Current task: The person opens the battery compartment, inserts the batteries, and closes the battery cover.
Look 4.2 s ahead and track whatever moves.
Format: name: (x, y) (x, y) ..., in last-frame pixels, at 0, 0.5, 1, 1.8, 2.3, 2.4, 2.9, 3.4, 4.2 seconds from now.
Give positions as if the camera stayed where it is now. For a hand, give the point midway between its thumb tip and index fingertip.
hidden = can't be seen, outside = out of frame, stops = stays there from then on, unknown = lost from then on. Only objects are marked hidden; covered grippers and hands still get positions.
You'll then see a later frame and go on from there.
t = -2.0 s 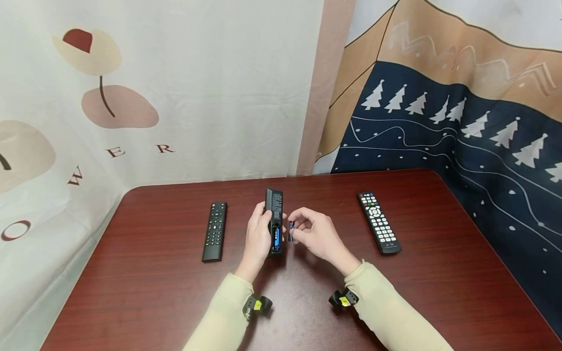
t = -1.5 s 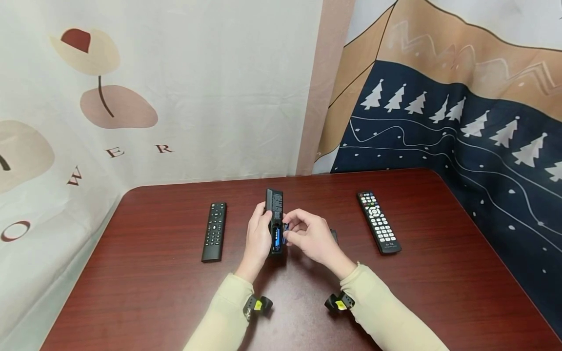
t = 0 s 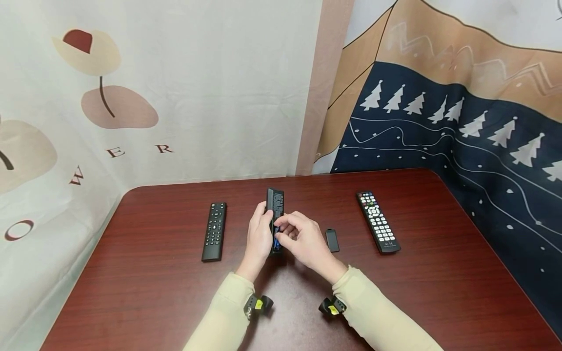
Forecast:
right hand: (269, 231) (264, 234) (262, 239) (261, 237) (261, 237) (262, 237) (268, 238) (279, 239) (299, 235)

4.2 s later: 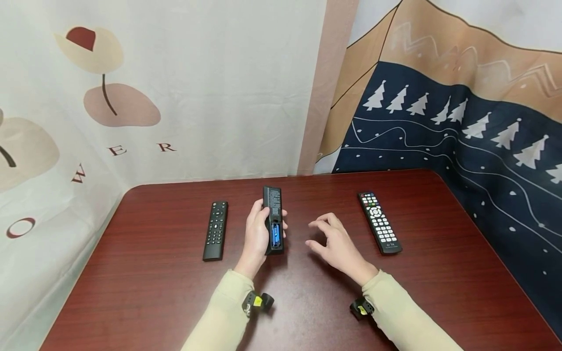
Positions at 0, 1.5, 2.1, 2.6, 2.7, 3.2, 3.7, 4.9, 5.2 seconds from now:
black battery cover: hidden (333, 238) (334, 240) (334, 240) (334, 239) (332, 239) (327, 238) (316, 236) (312, 236)
right hand: (300, 235) (321, 239) (322, 240) (322, 240) (322, 241) (320, 239) (314, 238) (303, 236) (300, 235)

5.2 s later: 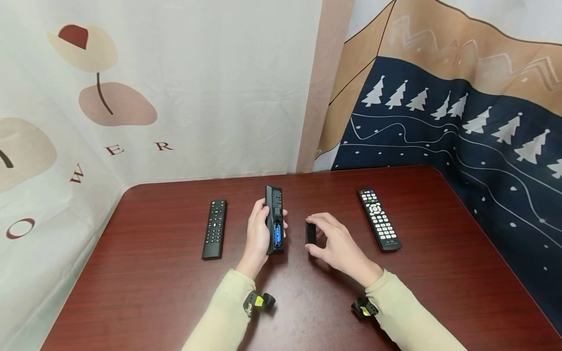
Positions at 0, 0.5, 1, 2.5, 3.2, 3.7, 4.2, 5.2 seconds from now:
black battery cover: (311, 234) (302, 236) (296, 234) (284, 232) stops
right hand: (299, 234) (291, 236) (286, 236) (273, 233) stops

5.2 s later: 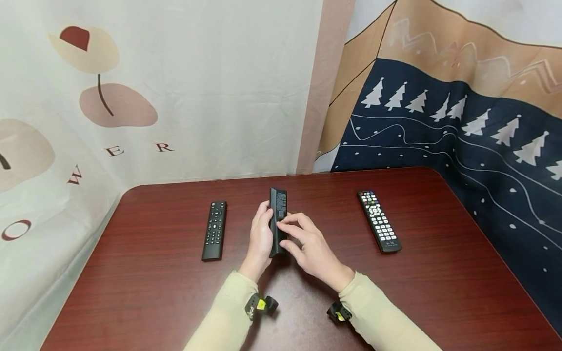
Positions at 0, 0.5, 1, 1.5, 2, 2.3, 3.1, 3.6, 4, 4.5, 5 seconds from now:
black remote control with battery compartment: (278, 222) (278, 223) (275, 223) (271, 224) (265, 224) (260, 225) (245, 226) (236, 227) (226, 228) (214, 230) (206, 231)
black battery cover: (281, 236) (281, 237) (276, 238) (272, 238) (266, 238) hidden hidden hidden hidden hidden hidden
left hand: (268, 206) (267, 208) (264, 207) (261, 207) (255, 207) (251, 207) (238, 210) (229, 211) (218, 214) (205, 216) (197, 218)
right hand: (271, 234) (272, 236) (274, 237) (279, 236) (284, 234) (289, 233) (298, 229) (303, 227) (306, 226) (309, 225) (312, 222)

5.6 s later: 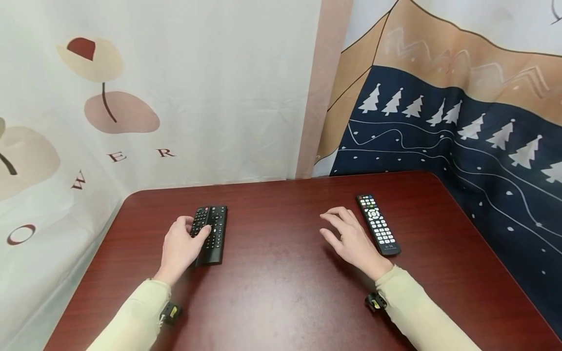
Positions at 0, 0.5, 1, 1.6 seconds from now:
left hand: (191, 224) (185, 225) (184, 228) (182, 232)

